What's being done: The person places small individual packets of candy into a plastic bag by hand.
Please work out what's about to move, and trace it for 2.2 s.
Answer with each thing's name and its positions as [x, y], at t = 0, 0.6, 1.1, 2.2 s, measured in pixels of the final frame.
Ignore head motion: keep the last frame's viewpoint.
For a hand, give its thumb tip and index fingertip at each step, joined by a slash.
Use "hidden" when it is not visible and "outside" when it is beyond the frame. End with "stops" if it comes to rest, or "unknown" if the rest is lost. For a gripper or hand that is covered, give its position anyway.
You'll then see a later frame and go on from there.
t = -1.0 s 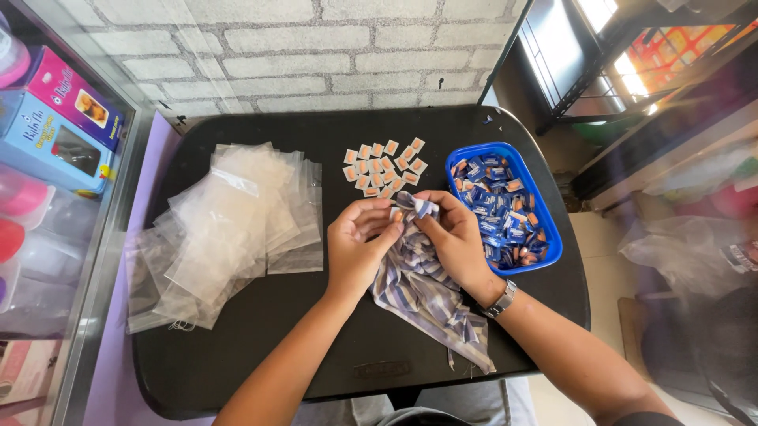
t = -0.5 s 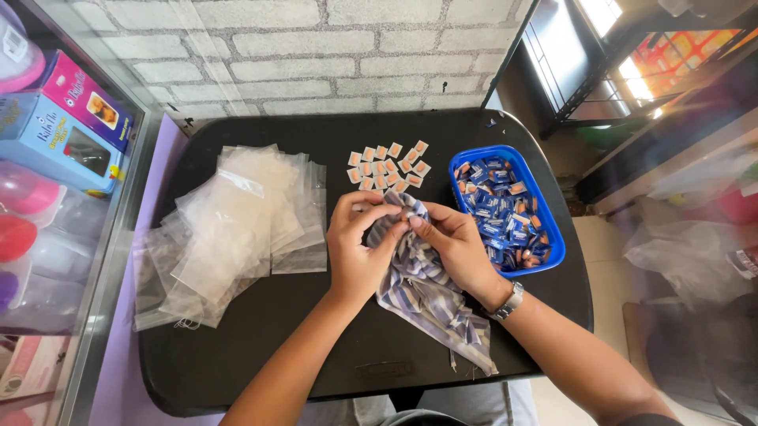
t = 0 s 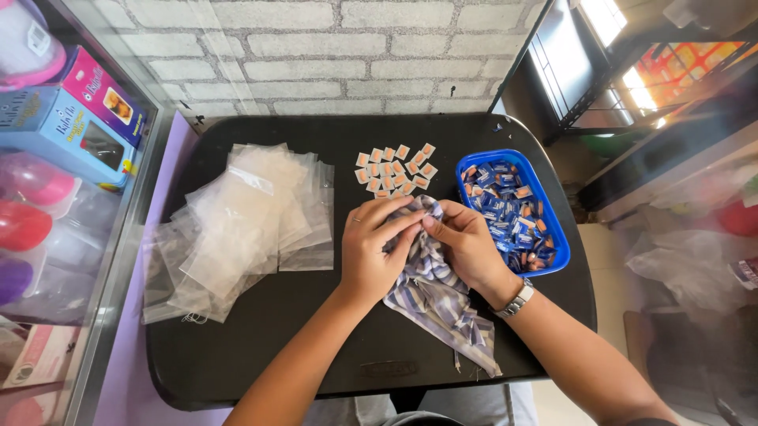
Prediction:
left hand: [414, 225]/[417, 212] [418, 226]/[419, 214] [414, 221]/[413, 210] [369, 142]/[371, 141]
right hand: [428, 221]/[420, 212] [430, 219]/[430, 211] [427, 215]/[427, 209] [397, 248]/[400, 238]

